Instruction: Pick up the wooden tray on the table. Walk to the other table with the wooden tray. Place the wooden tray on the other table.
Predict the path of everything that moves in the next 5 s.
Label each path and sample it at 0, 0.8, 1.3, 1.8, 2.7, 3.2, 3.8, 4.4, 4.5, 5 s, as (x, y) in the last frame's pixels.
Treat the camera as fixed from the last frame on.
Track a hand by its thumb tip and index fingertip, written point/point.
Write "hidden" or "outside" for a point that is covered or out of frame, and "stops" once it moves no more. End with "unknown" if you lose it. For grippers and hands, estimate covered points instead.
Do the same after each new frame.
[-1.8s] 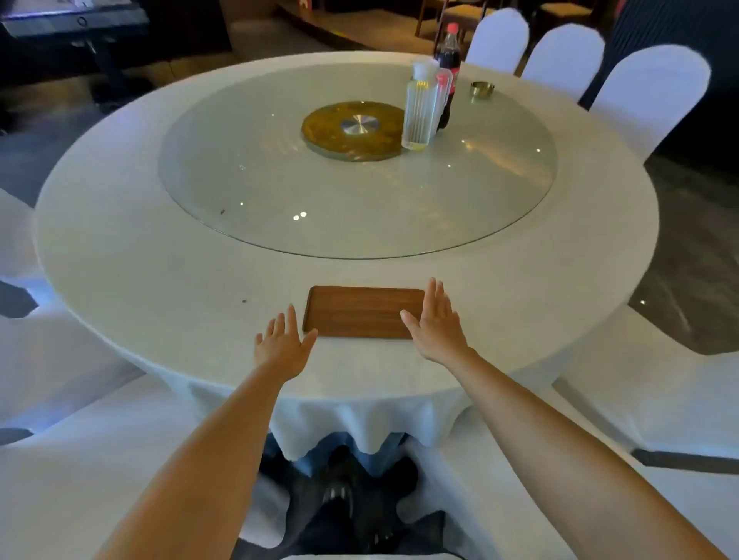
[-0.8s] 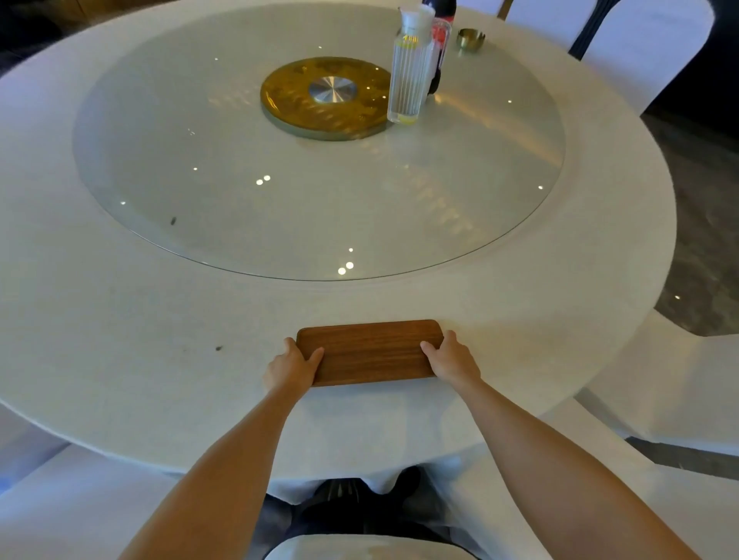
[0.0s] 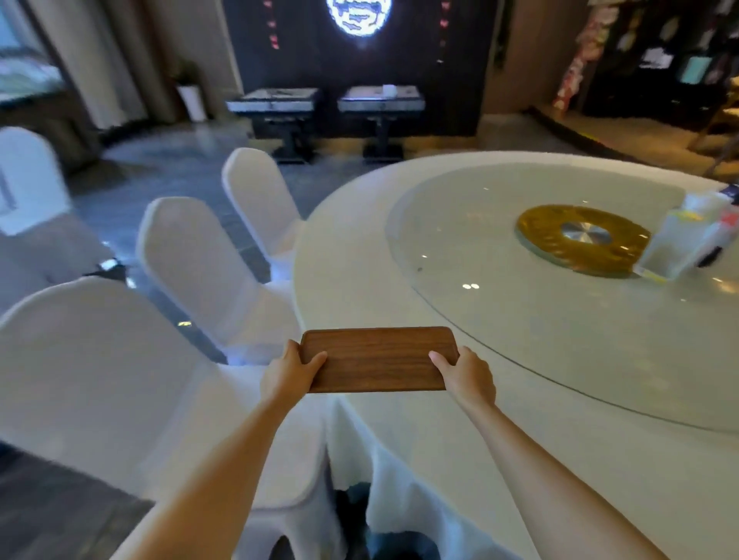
rectangular wooden tray: (379, 359) outside outside outside outside outside outside outside outside outside
left hand: (323, 350)/(300, 356) outside outside outside outside outside outside outside outside outside
right hand: (433, 350)/(449, 360) outside outside outside outside outside/(8, 167) outside outside outside outside

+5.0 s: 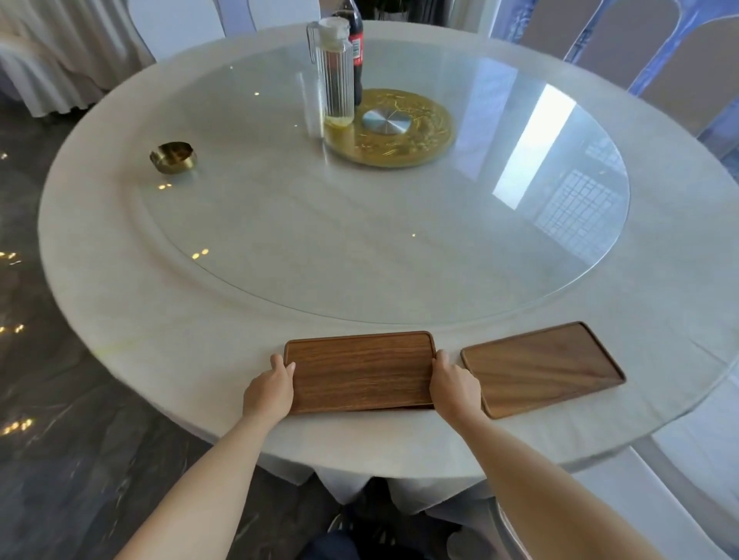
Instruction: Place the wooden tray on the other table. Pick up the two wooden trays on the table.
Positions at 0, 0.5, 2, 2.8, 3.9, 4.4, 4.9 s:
wooden tray with diagonal grain: (543, 368) (543, 368) (531, 361) (372, 343) (361, 367) (359, 365) (389, 378)
left hand: (289, 358)/(278, 368) (282, 340)/(272, 353) (467, 353)/(448, 354) (290, 330)/(283, 327) (294, 354)/(275, 361) (311, 359)/(285, 367) (339, 359)/(313, 379)
right hand: (449, 366)/(442, 363) (450, 365)/(446, 367) (607, 342)/(605, 356) (449, 318)/(454, 337) (433, 348)/(447, 359) (425, 356)/(437, 373) (463, 380)/(469, 401)

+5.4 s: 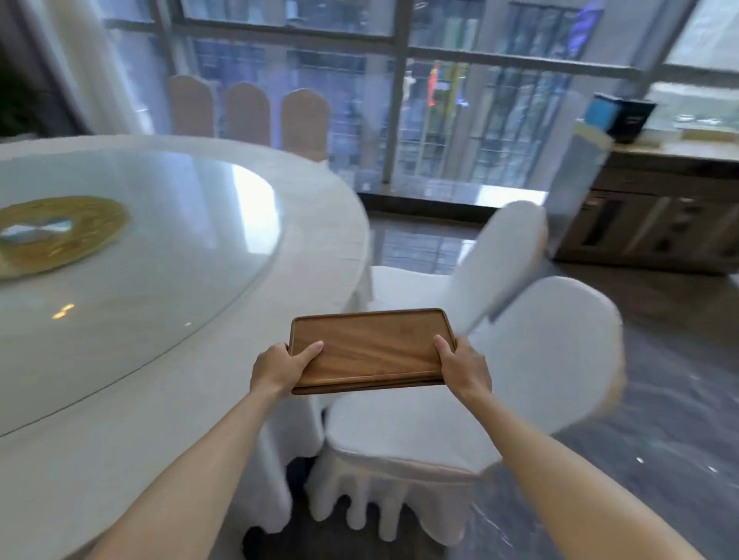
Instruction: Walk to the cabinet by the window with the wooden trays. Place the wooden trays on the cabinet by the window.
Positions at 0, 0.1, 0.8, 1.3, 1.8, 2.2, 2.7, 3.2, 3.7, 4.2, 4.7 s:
wooden tray with diagonal grain: (371, 348) (438, 343) outside outside outside outside outside outside outside (709, 139) (687, 140)
left hand: (320, 340)/(299, 364) (386, 332)/(360, 352) (732, 318)/(684, 332) outside outside outside outside outside (730, 135)/(715, 144) (697, 136)/(690, 141) (677, 136)/(668, 143)
right hand: (441, 333)/(445, 346) (518, 336)/(519, 353) outside outside outside outside outside outside outside (729, 137)/(727, 144) (705, 138)/(704, 144)

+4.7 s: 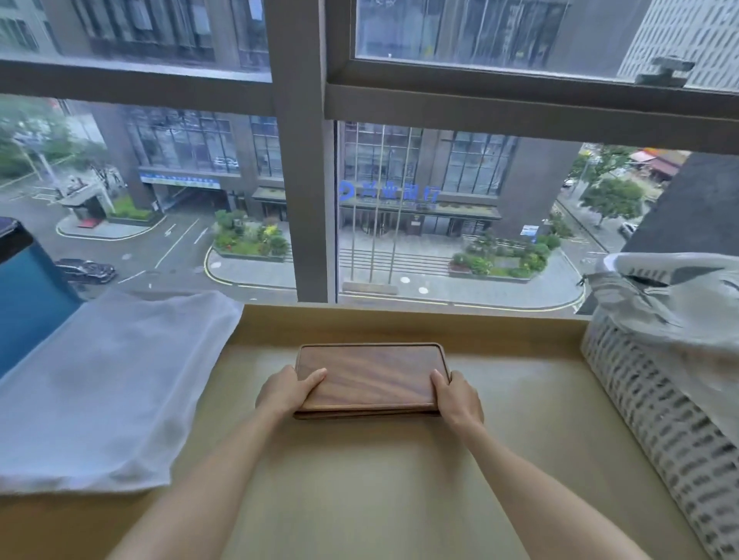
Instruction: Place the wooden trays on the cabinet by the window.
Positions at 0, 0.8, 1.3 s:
wooden tray with diagonal grain: (371, 375) (376, 353) (376, 355)
left hand: (322, 367)/(301, 384) (334, 341)/(309, 350) (324, 337)/(307, 352)
right hand: (438, 372)/(443, 388) (438, 347)/(450, 361) (437, 348)/(451, 357)

